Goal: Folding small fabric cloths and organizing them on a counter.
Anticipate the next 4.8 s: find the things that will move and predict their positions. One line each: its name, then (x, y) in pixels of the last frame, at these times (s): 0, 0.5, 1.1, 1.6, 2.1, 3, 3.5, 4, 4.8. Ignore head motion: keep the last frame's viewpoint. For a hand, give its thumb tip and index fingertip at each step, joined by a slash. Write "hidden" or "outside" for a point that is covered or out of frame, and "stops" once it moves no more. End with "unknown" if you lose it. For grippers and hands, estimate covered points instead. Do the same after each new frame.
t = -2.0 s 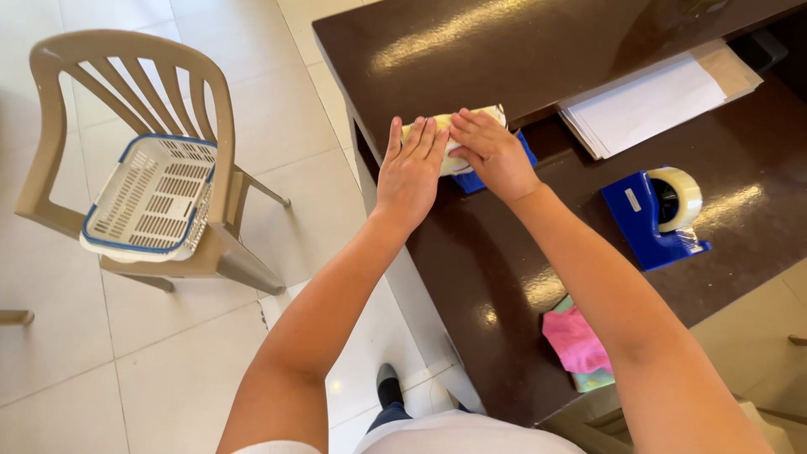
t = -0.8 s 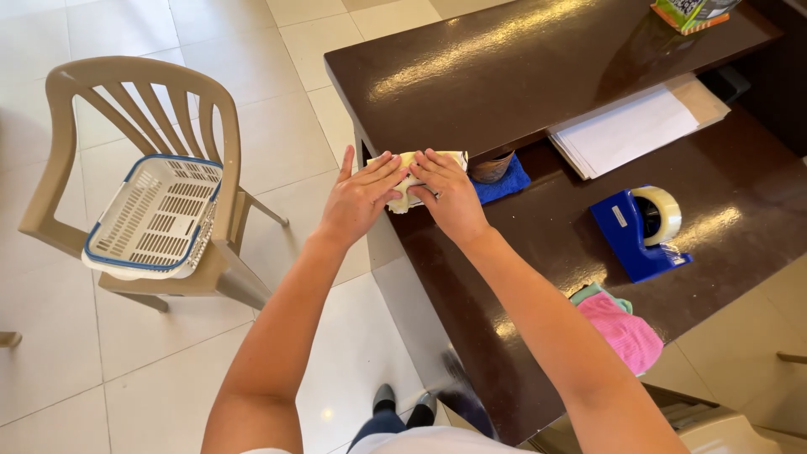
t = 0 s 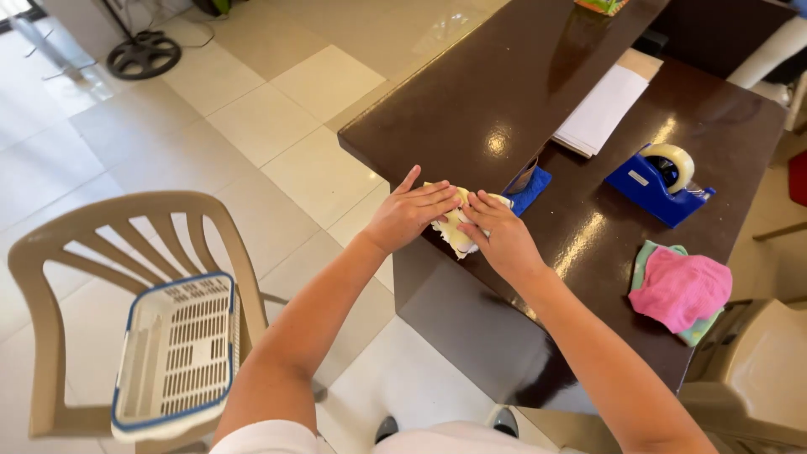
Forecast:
yellow patterned cloth: (462, 217) (430, 198) (427, 199) (362, 159) (359, 148) (443, 211) (386, 169) (366, 153) (468, 228)
left hand: (449, 220)/(457, 199) (418, 201)/(426, 178) (419, 210)/(422, 185) (341, 163)/(348, 141) (340, 153)/(349, 128) (431, 220)/(444, 191) (369, 173)/(379, 148) (350, 159)/(362, 134) (454, 240)/(463, 208)
right hand: (459, 228)/(462, 206) (424, 210)/(432, 185) (426, 219)/(444, 194) (367, 179)/(382, 154) (366, 167)/(374, 140) (443, 232)/(458, 205) (390, 189)/(402, 162) (371, 172)/(378, 146) (481, 243)/(481, 212)

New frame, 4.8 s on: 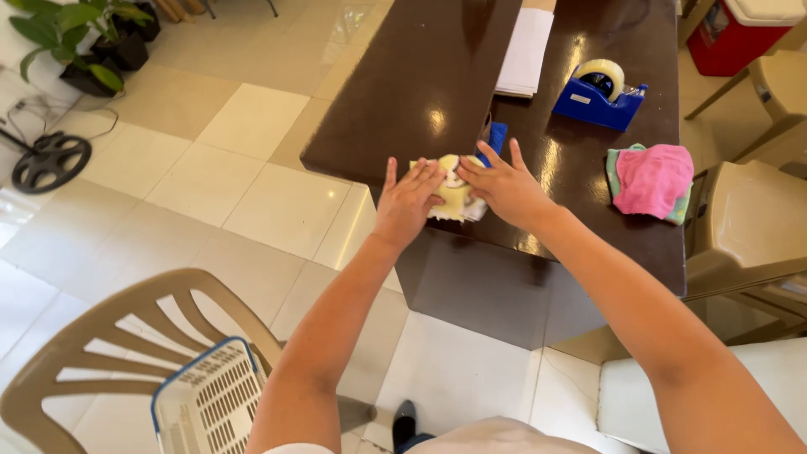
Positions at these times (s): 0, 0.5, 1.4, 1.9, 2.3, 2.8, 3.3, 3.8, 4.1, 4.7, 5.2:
yellow patterned cloth: (454, 187) (462, 182) (494, 175) (486, 174) (484, 165) (489, 128) (477, 140) (468, 173) (476, 171) (506, 96) (515, 67)
left hand: (446, 202)/(444, 170) (480, 198)/(467, 178) (507, 184)/(492, 172) (495, 185)/(481, 171) (490, 170)/(475, 157) (493, 134)/(475, 120) (486, 150)/(465, 135) (473, 184)/(452, 170) (477, 183)/(459, 169) (508, 107)/(495, 92) (516, 76)/(505, 60)
right hand: (470, 196)/(459, 168) (500, 177)/(465, 166) (501, 193)/(484, 168) (487, 178)/(477, 167) (486, 163)/(474, 154) (488, 125)/(475, 114) (480, 148)/(467, 125) (474, 183)/(460, 158) (484, 167)/(469, 155) (509, 96)/(497, 82) (519, 69)/(507, 54)

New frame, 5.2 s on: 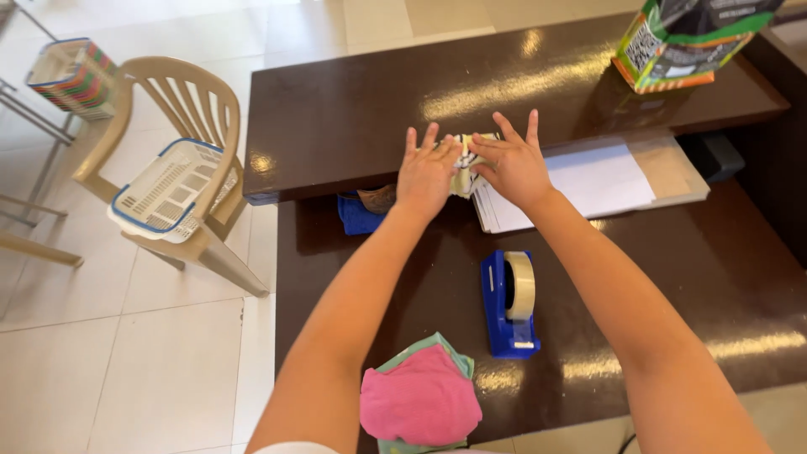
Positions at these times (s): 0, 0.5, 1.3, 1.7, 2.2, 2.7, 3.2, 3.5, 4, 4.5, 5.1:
yellow patterned cloth: (465, 163) (432, 161) (418, 169) (468, 165) (548, 158) (583, 156) (533, 158) (524, 162) (558, 158) (639, 147) (709, 139)
left hand: (455, 170)/(459, 146) (422, 171)/(424, 145) (399, 177)/(405, 152) (449, 174)/(456, 147) (527, 169)/(536, 141) (564, 169)/(575, 141) (520, 171)/(530, 145) (508, 172)/(522, 145) (543, 171)/(559, 146) (624, 158)/(639, 133) (694, 148)/(712, 125)
right hand: (471, 170)/(469, 144) (433, 173)/(445, 144) (429, 173)/(432, 150) (474, 168)/(482, 144) (551, 162)/(561, 135) (589, 167)/(604, 135) (535, 167)/(538, 141) (529, 166)/(529, 144) (563, 163)/(565, 139) (640, 153)/(647, 130) (715, 143)/(722, 120)

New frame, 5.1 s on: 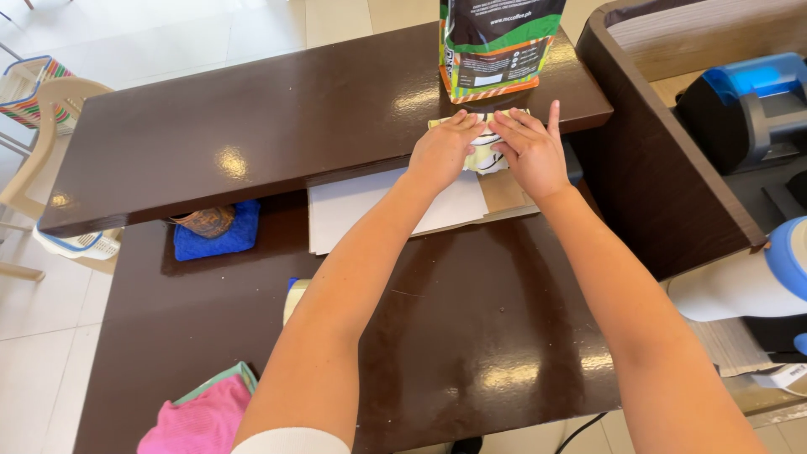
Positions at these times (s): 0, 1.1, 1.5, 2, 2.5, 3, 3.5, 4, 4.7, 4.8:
yellow patterned cloth: (483, 141) (560, 125) (481, 140) (388, 153) (388, 152) (431, 142) (520, 130) (596, 119) (546, 121) (525, 126)
left hand: (471, 151)/(484, 126) (547, 136)/(562, 112) (463, 151)/(477, 127) (371, 166)/(382, 142) (378, 165)/(386, 135) (421, 154)/(429, 125) (504, 142)/(516, 115) (580, 129)/(595, 100) (531, 133)/(546, 108) (512, 138)/(526, 113)
right hand: (490, 145)/(490, 121) (576, 130)/(577, 104) (492, 145)/(493, 118) (402, 160)/(397, 132) (388, 155)/(392, 131) (433, 146)/(438, 119) (527, 133)/(531, 107) (600, 123)/(609, 94) (551, 129)/(557, 100) (533, 134)/(538, 105)

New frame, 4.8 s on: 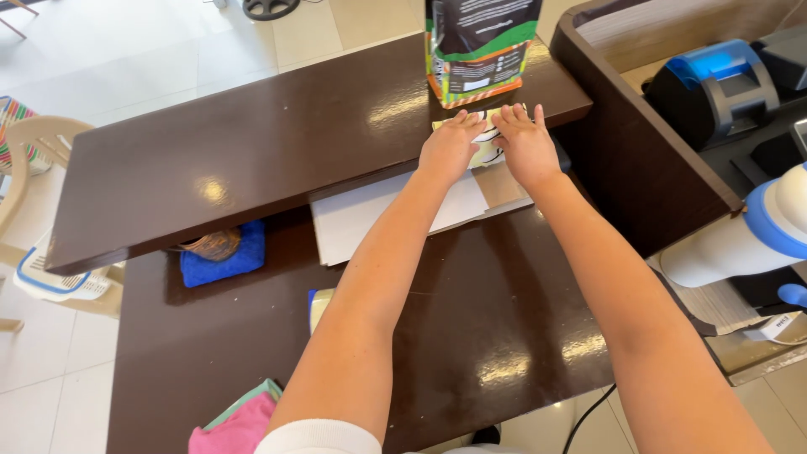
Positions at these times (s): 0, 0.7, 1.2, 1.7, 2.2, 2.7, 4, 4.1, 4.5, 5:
yellow patterned cloth: (484, 136) (347, 178) (311, 196) (385, 305) (512, 366) (574, 363) (578, 230) (584, 244) (598, 251) (585, 218)
left hand: (473, 149)/(483, 125) (335, 190)/(343, 166) (292, 207)/(305, 190) (381, 300)/(385, 292) (481, 357)/(483, 356) (573, 381)/(573, 357) (586, 250)/(581, 226) (596, 267)/(590, 243) (603, 272)/(597, 248) (591, 242)/(584, 215)
right hand: (493, 143)/(494, 116) (363, 180)/(359, 159) (325, 196)/(321, 182) (401, 294)/(399, 283) (531, 362)/(526, 349) (594, 372)/(590, 353) (595, 230)/(587, 219) (600, 244)/(592, 233) (611, 252)/(595, 235) (593, 215)/(574, 200)

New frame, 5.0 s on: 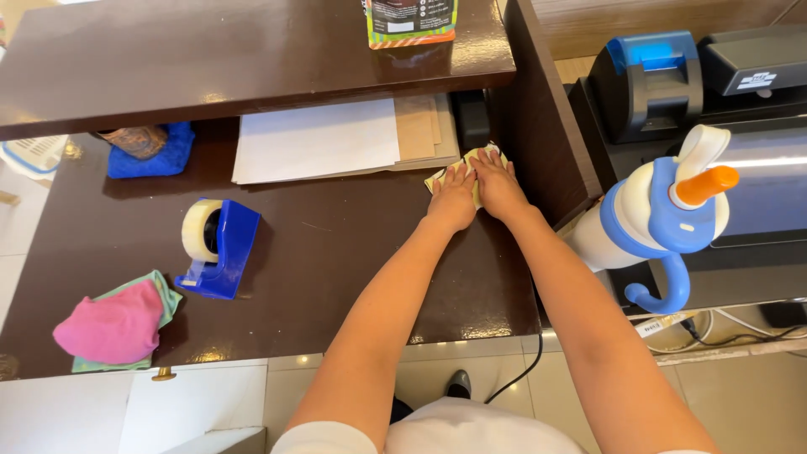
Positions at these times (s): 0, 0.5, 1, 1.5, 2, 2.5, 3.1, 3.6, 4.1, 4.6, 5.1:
yellow patterned cloth: (472, 177) (477, 218) (460, 323) (428, 261) (407, 200) (402, 188) (383, 266) (371, 297) (351, 241) (341, 202) (323, 270)
left hand: (465, 197)/(471, 172) (469, 235)/(480, 214) (441, 336)/(463, 317) (414, 278)/(428, 258) (397, 214)/(410, 195) (391, 203)/(407, 185) (369, 284)/(387, 262) (365, 311)/(372, 280) (347, 255)/(347, 227) (340, 214)/(342, 191) (314, 285)/(326, 257)
right hand: (481, 175)/(471, 159) (492, 222)/(485, 202) (466, 335)/(472, 304) (436, 274)/(440, 247) (417, 208)/(419, 185) (410, 195)/(417, 175) (388, 282)/(396, 257) (377, 308)/(379, 277) (360, 253)/(363, 226) (351, 215)/(354, 189) (329, 286)/(340, 259)

